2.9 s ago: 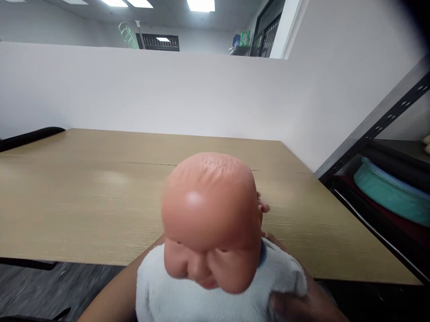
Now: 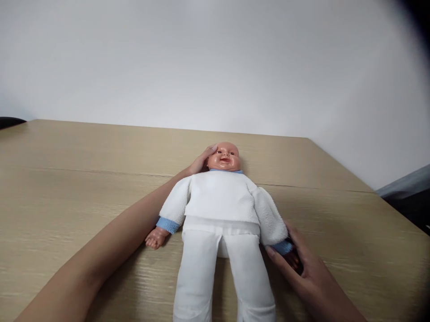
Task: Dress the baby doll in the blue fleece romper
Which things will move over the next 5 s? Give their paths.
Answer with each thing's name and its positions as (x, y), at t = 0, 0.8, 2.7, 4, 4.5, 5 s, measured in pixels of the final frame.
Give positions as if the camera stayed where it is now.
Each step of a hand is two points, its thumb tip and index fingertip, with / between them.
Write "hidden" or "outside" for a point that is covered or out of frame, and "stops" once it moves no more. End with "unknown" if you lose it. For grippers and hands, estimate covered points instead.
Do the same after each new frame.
baby doll: (222, 224) (223, 224) (223, 296) stops

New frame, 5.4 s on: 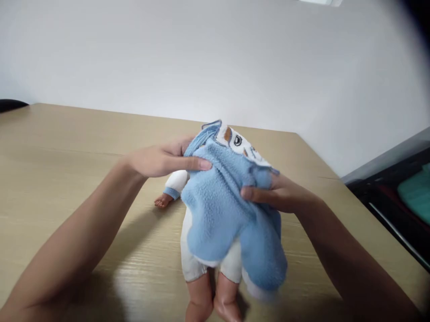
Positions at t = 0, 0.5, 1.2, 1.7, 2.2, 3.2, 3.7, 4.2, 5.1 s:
blue fleece romper: (232, 204) (236, 228) (242, 266) (235, 294) (225, 258) (209, 264) (213, 258) (218, 238) (231, 246)
left hand: (219, 174)/(218, 171) (202, 211)/(193, 201) (192, 281)/(185, 268) (216, 289)/(211, 262) (196, 239)/(196, 234) (190, 259)/(192, 255) (183, 250)/(186, 233) (188, 229)/(189, 216) (231, 231)/(223, 216)
right hand: (238, 199)/(221, 180) (259, 210)/(221, 191) (252, 223)/(223, 222) (232, 275)/(221, 269) (219, 239)/(215, 234) (205, 256)/(206, 232) (214, 255)/(206, 243) (216, 243)/(211, 204) (241, 231)/(233, 211)

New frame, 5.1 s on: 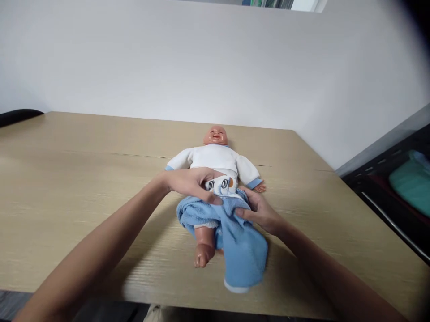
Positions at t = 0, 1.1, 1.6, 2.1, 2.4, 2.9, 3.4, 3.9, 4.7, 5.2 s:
blue fleece romper: (225, 224) (231, 222) (226, 212) (226, 207) (233, 226) (235, 243) (232, 242) (230, 223) (216, 210) (214, 213)
left hand: (223, 207)/(218, 197) (224, 224)/(223, 222) (211, 228)/(223, 220) (222, 223)/(229, 213) (232, 223)/(239, 210) (224, 243)/(231, 215) (228, 240)/(235, 212) (225, 230)/(232, 216) (200, 198)/(200, 198) (191, 187)/(192, 188)
right hand: (235, 212)/(229, 198) (246, 207)/(239, 216) (250, 204)/(244, 213) (242, 199)/(238, 191) (236, 235)/(235, 228) (250, 263)/(249, 253) (246, 254)/(247, 239) (246, 234)/(251, 219) (239, 189)/(236, 187) (234, 192)/(232, 193)

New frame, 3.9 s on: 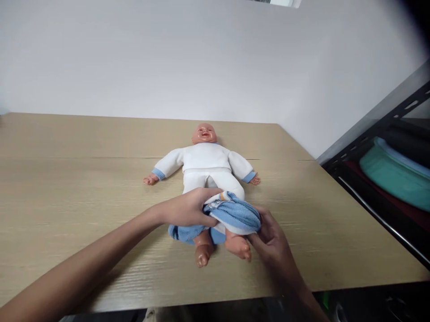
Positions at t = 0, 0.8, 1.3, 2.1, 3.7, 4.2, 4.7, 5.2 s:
blue fleece romper: (225, 218) (210, 207) (209, 210) (209, 193) (209, 198) (208, 199) (209, 191) (205, 196)
left hand: (221, 226)/(227, 210) (193, 197)/(194, 197) (184, 186)/(185, 187) (190, 167)/(189, 172) (184, 170)/(187, 170) (184, 176)/(184, 175) (187, 170)/(190, 172) (177, 168)/(176, 172)
right hand: (241, 227)/(244, 212) (232, 184)/(228, 182) (227, 187)/(225, 189) (221, 165)/(223, 166) (231, 167)/(225, 168) (234, 187)/(228, 177) unknown

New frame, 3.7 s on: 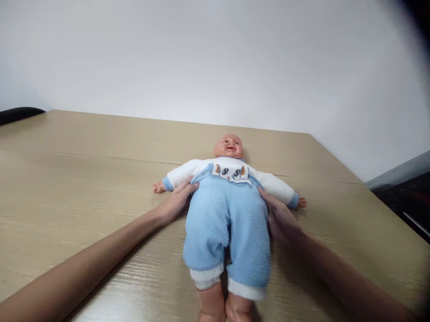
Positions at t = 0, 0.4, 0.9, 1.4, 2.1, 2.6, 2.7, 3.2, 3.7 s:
blue fleece romper: (228, 222) (227, 222) (230, 215) (225, 220) (223, 230) (223, 229) (223, 229) (221, 227) (220, 226)
left hand: (202, 184)/(204, 183) (201, 191)/(201, 188) (206, 186)/(208, 187) (194, 182)/(192, 185) (203, 179)/(202, 183) (200, 175)/(199, 182) (197, 173)/(197, 180) (191, 174)/(192, 176) (190, 177)/(192, 179)
right hand: (258, 186)/(249, 184) (260, 211)/(252, 197) unknown

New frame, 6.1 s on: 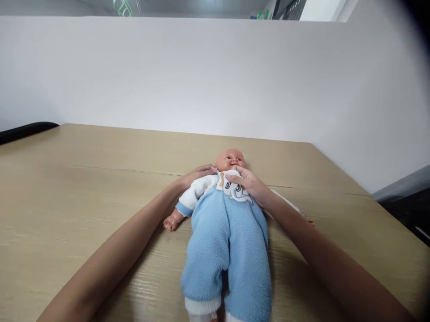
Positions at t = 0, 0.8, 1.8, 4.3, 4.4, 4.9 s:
blue fleece romper: (228, 240) (232, 244) (230, 250) (223, 252) (222, 253) (221, 249)
left hand: (220, 169)/(216, 172) (177, 202)/(183, 183) (279, 202)/(277, 199) (249, 182)/(252, 179) (251, 183)/(252, 179) (252, 183)/(248, 177)
right hand: (224, 176)/(229, 177) (241, 191)/(248, 196) (293, 196)/(297, 180) (271, 210)/(262, 196) (275, 214)/(266, 200) (297, 207)/(294, 199)

